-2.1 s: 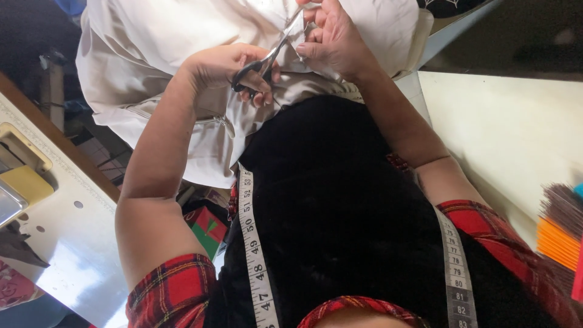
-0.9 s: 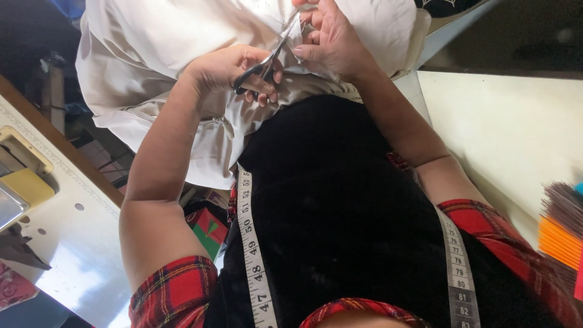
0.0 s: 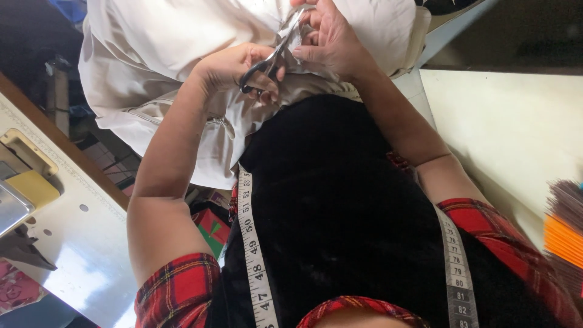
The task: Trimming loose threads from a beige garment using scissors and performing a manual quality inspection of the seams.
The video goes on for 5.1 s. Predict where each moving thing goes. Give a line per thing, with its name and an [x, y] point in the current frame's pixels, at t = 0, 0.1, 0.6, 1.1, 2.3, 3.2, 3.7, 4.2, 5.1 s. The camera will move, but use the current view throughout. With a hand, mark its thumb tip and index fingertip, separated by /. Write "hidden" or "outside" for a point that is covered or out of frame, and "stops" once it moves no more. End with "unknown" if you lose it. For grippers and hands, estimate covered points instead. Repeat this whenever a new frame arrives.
black-handled metal scissors: [272, 59] [274, 58] [274, 59] [280, 55] [345, 87] hidden hidden hidden hidden
beige garment: [214, 44] [215, 43] [215, 49] [224, 46] [237, 69] [237, 69] [190, 69] [187, 66] [203, 65]
left hand: [277, 92]/[280, 81] [277, 88]/[280, 81] [277, 90]/[277, 82] [286, 85]/[285, 78] [341, 123]/[341, 92] [274, 33]/[291, 26] [235, 31]/[235, 1] [262, 25]/[263, 18] [261, 16]/[256, 19]
right hand: [292, 50]/[294, 6] [290, 50]/[292, 7] [290, 52]/[292, 9] [291, 56]/[291, 11] [391, 39]/[381, 20] outside unknown

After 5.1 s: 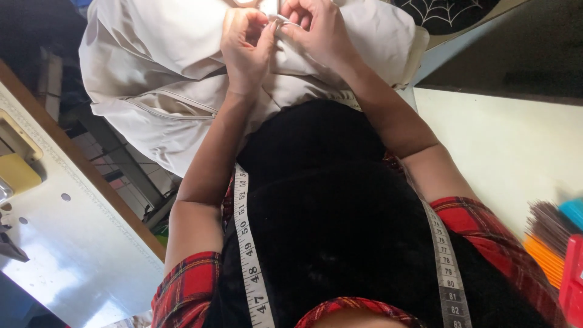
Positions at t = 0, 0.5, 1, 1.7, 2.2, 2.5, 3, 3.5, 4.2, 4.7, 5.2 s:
beige garment: [215, 62] [218, 66] [207, 70] [205, 68] [209, 67] [217, 65] [219, 62] [216, 66] [216, 65] [223, 62] [227, 60]
left hand: [272, 22]/[266, 24] [276, 19]/[277, 23] [271, 23]/[275, 32] [265, 25]/[268, 28] [268, 18]/[271, 18] [279, 10]/[279, 11] [281, 9]/[284, 13] [285, 40]/[268, 31] [278, 44]/[276, 33] [274, 45]/[275, 31] [275, 39]/[265, 35]
right hand: [277, 25]/[286, 22] [284, 27]/[286, 21] [284, 27]/[287, 19] [286, 29]/[286, 23] [294, 12]/[294, 9] [288, 14]/[294, 15] [290, 5]/[291, 4] outside [310, 34]/[292, 21] [292, 28]/[295, 38] [295, 27]/[297, 27]

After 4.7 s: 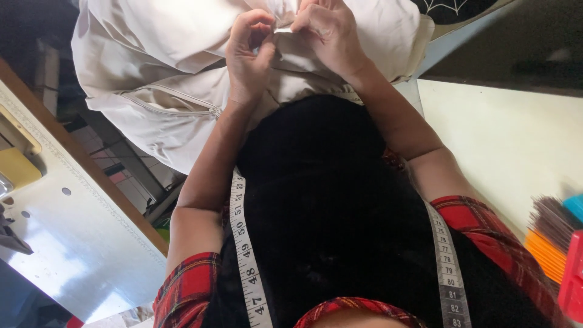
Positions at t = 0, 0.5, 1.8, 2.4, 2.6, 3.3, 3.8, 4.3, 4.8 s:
left hand: [271, 37]/[272, 23] [272, 32]/[262, 27] [272, 29]/[269, 16] [272, 28]/[272, 25] [269, 25]/[275, 27] [263, 29]/[274, 34] [268, 22]/[266, 34] [266, 19]/[259, 22] [267, 19]/[259, 9]
right hand: [289, 20]/[292, 30] [292, 18]/[295, 18] [282, 17]/[284, 16] [283, 21]/[285, 22] [285, 24]/[286, 25] [280, 34]/[292, 26] [287, 19]/[287, 20] [283, 12]/[285, 13] [282, 12]/[288, 13]

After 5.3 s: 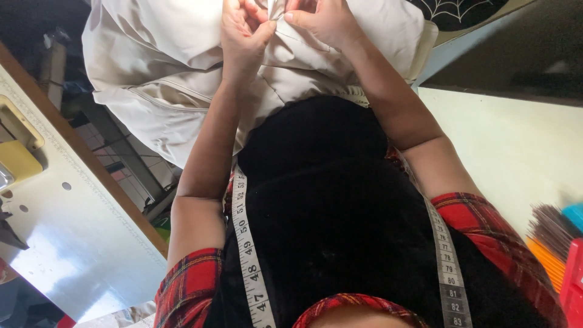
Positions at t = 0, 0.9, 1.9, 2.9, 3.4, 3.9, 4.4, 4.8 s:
beige garment: [215, 57] [212, 56] [212, 58] [215, 57] [230, 64] [229, 63] [227, 62] [243, 59]
left hand: [273, 21]/[252, 12] [273, 21]/[246, 8] [273, 13]/[242, 1] [275, 25]/[257, 12] outside outside outside [248, 25]/outside
right hand: [287, 15]/[293, 17] [285, 12]/[289, 12] [294, 6]/[280, 4] [291, 10]/outside [295, 13]/[283, 2] [298, 7]/outside [301, 6]/outside [315, 6]/outside

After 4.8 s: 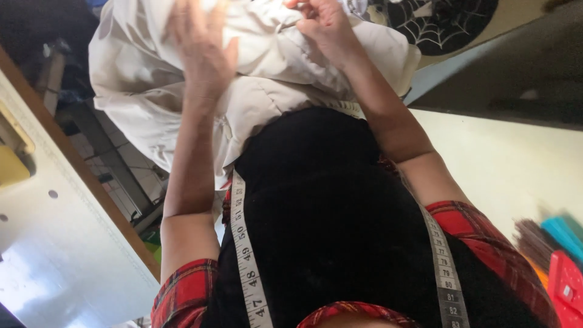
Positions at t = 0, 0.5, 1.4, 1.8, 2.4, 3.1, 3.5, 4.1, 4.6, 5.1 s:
beige garment: [233, 71] [268, 61] [207, 61] [208, 57] [201, 62] [201, 67] [198, 66] [198, 65] [196, 68] [200, 72]
left hand: [237, 40]/[224, 0] [279, 28]/[268, 16] [263, 32]/[257, 35] [261, 33]/[256, 36] [256, 31]/[251, 32] [262, 36]/[255, 32] [267, 39]/[258, 41] [262, 38]/[255, 36] [262, 39]/[257, 38] [269, 41]/[266, 40]
right hand: [299, 23]/[286, 9] [294, 26]/[283, 10] [290, 43]/[290, 10] [399, 61]/[396, 58] [348, 72]/[340, 61] [338, 48]/[321, 54] [316, 52]/[305, 48] [311, 55]/[305, 52] [306, 47]/[296, 59] [309, 48]/[307, 50]

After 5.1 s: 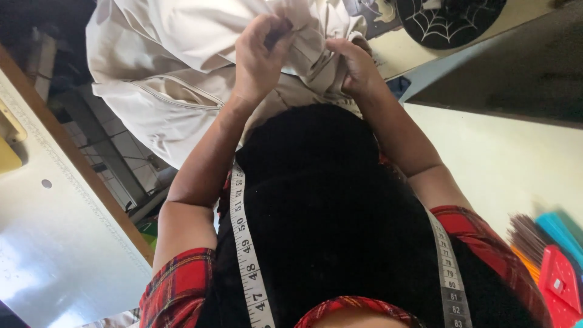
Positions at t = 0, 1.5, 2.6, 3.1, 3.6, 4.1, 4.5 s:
beige garment: [215, 59] [219, 54] [221, 52] [223, 49] [219, 53] stops
left hand: [291, 32]/[288, 31] [299, 15]/[297, 20] [296, 13]/[298, 20] [304, 11]/[301, 16] [295, 16]/[294, 18] [302, 16]/[297, 16] [299, 20]/[294, 20]
right hand: [327, 42]/[324, 44] [309, 34]/[296, 26] [312, 30]/[296, 23] [312, 26]/[302, 25] [308, 25]/[300, 28] [305, 17]/[302, 19] [304, 20]/[294, 23]

